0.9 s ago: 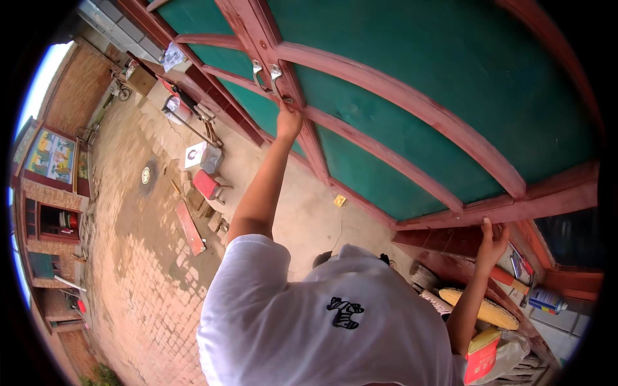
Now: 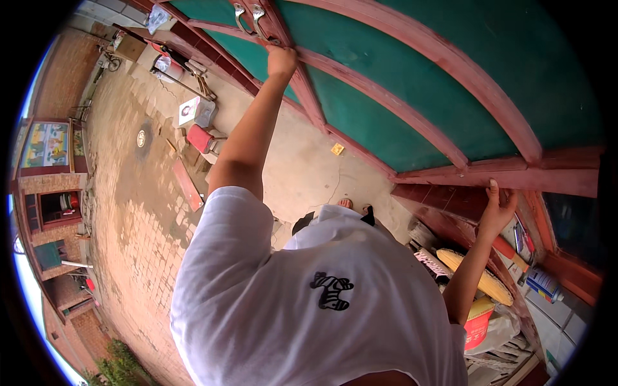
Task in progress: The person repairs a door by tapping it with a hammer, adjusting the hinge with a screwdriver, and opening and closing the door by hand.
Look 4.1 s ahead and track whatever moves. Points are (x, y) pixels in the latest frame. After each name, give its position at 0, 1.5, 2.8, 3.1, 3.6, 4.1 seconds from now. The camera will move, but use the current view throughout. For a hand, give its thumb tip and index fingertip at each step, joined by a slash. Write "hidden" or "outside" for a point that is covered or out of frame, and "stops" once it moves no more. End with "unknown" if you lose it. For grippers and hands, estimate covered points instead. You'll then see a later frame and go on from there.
red wooden door with green screen panels: (430, 82) (417, 74) (449, 50) (491, 81) (507, 101) (503, 99)
left hand: (289, 48)/(281, 48) (296, 53)/(275, 45) (393, 150)/(396, 153) (489, 175)/(482, 175) (493, 171)/(487, 169) (500, 174)/(492, 176)
right hand: (494, 183)/(505, 180) (501, 193)/(509, 189) (483, 182)/(501, 182) stops

